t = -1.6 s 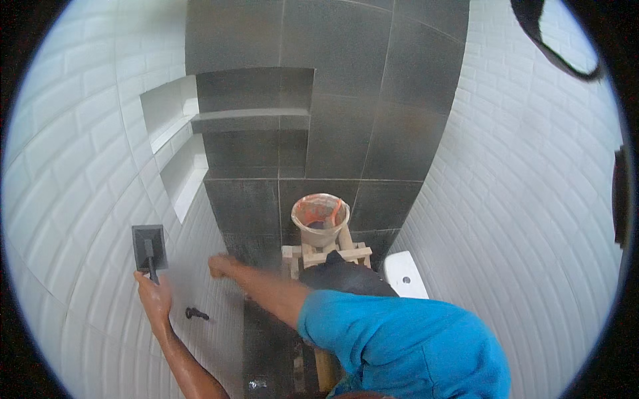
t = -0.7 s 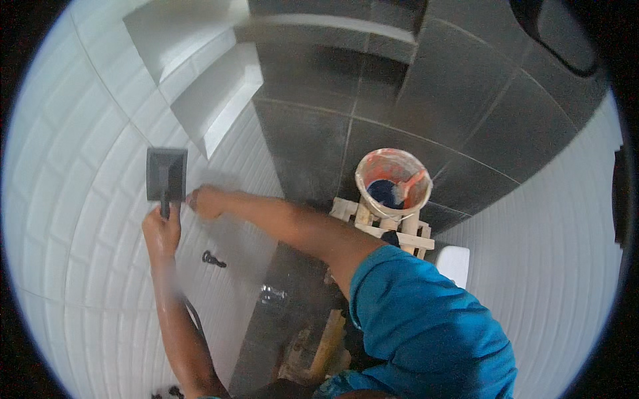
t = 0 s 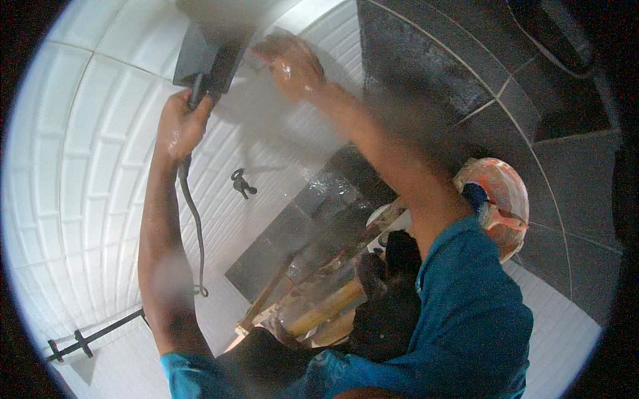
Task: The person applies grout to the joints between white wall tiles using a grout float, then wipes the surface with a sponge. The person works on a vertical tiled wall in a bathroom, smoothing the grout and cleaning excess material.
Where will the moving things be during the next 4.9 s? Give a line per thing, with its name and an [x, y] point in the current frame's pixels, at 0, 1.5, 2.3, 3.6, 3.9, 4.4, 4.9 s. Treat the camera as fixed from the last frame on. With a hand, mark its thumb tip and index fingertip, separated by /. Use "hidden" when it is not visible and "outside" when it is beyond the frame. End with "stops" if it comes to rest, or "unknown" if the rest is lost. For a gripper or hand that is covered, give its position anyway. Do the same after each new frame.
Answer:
black square handheld shower head: [210, 60] [218, 44] [216, 54] [217, 31] [217, 27] [212, 14] [255, 11]
small reddish scrubbing pad: [270, 48] [355, 7] [364, 11] outside outside [229, 0] hidden
left hand: [211, 98]/[206, 110] [219, 80]/[203, 98] [220, 86]/[209, 103] [219, 64]/[201, 85] [218, 63]/[203, 81] [209, 51]/[202, 47] [247, 41]/[231, 51]
right hand: [275, 62]/[257, 47] [324, 0]/outside [332, 3]/outside outside outside outside outside

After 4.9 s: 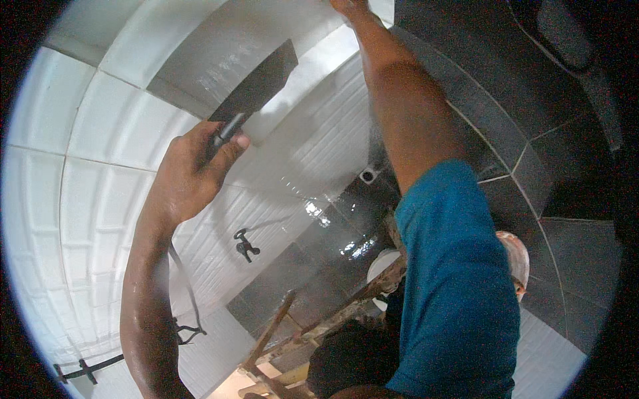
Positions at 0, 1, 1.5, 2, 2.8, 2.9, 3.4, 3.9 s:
black square handheld shower head: [256, 88] [264, 116] [280, 126] [280, 130] [263, 144] [257, 143] [276, 138] [242, 166]
small reddish scrubbing pad: hidden hidden hidden [351, 25] [315, 16] [310, 36] [286, 171] [271, 197]
left hand: [247, 135]/[231, 136] [246, 172]/[241, 156] [232, 171]/[239, 155] [239, 174]/[243, 161] [229, 195]/[236, 181] [226, 198]/[232, 183] [249, 197]/[253, 189] [243, 226]/[244, 213]
right hand: outside [387, 13]/[384, 0] [387, 21]/[387, 6] [334, 27]/[338, 11] [301, 26]/[315, 8] [302, 37]/[311, 23] [302, 165]/[298, 158] [287, 203]/[282, 185]

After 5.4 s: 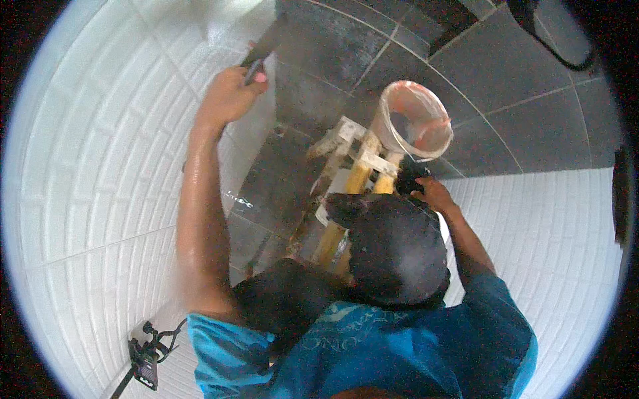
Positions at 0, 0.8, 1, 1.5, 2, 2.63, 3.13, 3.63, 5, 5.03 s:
black square handheld shower head: [265, 46] [263, 32] [255, 18] outside [224, 6] [215, 30] [217, 45] [233, 35] [260, 12] [258, 13]
small reddish scrubbing pad: hidden [270, 56] [270, 44] outside [198, 1] [194, 14] [201, 15] outside stops
left hand: [266, 83]/[253, 89] [255, 64]/[249, 71] [249, 43]/[236, 51] [225, 25]/[216, 34] [219, 36]/[214, 42] [215, 57]/[217, 60] [218, 71]/[221, 72] [225, 64]/[233, 62] [243, 41]/[245, 41] [241, 43]/[242, 43]
right hand: [407, 191]/[409, 174] [278, 59]/[268, 53] [274, 42]/[270, 37] [196, 4]/outside [186, 25]/[176, 13] [190, 30]/[189, 20] [187, 22]/[195, 17] [191, 15]/[187, 11] [191, 28]/[183, 14] [190, 30]/[182, 15]

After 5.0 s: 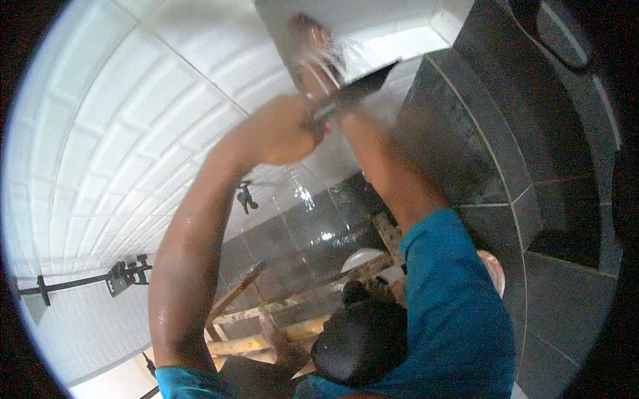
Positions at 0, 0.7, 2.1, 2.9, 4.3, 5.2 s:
black square handheld shower head: [357, 90] [352, 48] [345, 78] [345, 75] [313, 34] outside
small reddish scrubbing pad: [304, 25] hidden [313, 18] [304, 26] hidden [373, 53]
left hand: [312, 129]/[320, 124] [311, 99]/[318, 95] [313, 122]/[319, 121] [302, 119]/[313, 115] [296, 88]/[295, 86] outside/[252, 30]
right hand: [288, 57]/[283, 35] [284, 45]/[282, 20] [303, 40]/[296, 16] [304, 36]/[295, 13] [289, 29]/[292, 9] [373, 45]/[380, 35]

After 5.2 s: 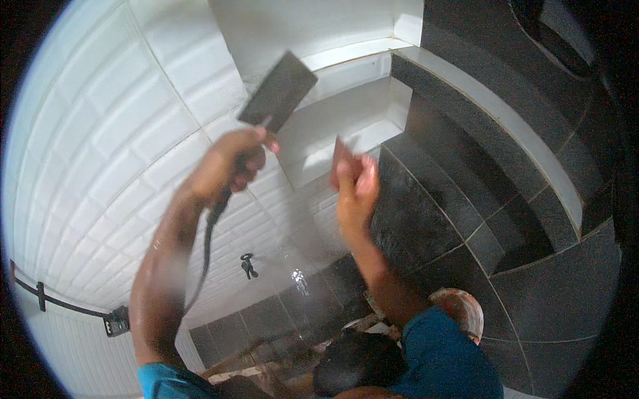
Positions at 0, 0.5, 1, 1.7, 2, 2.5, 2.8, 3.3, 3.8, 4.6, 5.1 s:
black square handheld shower head: [278, 93] [240, 74] [227, 89] [225, 87] [229, 74] [252, 76] [264, 97] [269, 119] [261, 132] [202, 137] [212, 160]
small reddish scrubbing pad: [341, 160] [293, 65] [281, 76] [278, 76] [279, 67] [395, 38] [398, 40] [374, 54] [339, 77] [194, 65] [214, 88]
left hand: [262, 129]/[271, 151] [214, 89]/[227, 120] [205, 94]/[225, 123] [203, 93]/[226, 119] [205, 89]/[225, 116] [219, 110]/[237, 142] [232, 128]/[249, 164] [238, 152]/[255, 189] [236, 166]/[251, 204] [185, 185]/[213, 209] [202, 206]/[230, 224]
right hand: [341, 155]/[346, 145] [283, 78]/[276, 71] [291, 75]/[287, 73] [293, 68]/[285, 67] [298, 73]/[291, 69] [344, 48]/[344, 46] [351, 44]/[357, 44] [297, 74]/[320, 49] [260, 94]/[295, 71] [186, 149]/[186, 106] [193, 144]/[186, 106]

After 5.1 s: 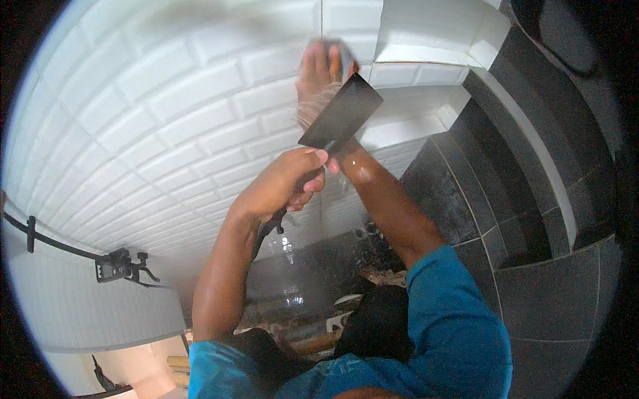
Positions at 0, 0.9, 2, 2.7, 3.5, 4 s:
black square handheld shower head: [340, 116] [360, 56] [382, 71] [379, 68] [367, 67] [342, 58]
small reddish scrubbing pad: [335, 53] [293, 39] [336, 51] [338, 48] [338, 45] [341, 5]
left hand: [325, 150]/[332, 171] [349, 84]/[350, 115] [369, 103]/[368, 130] [368, 95]/[368, 123] [356, 97]/[359, 125] [332, 92]/[341, 120]
right hand: [295, 91]/[305, 57] [329, 113]/[314, 44] [360, 123]/[352, 29] [364, 108]/[341, 50] [338, 104]/[343, 40] [301, 103]/[332, 25]

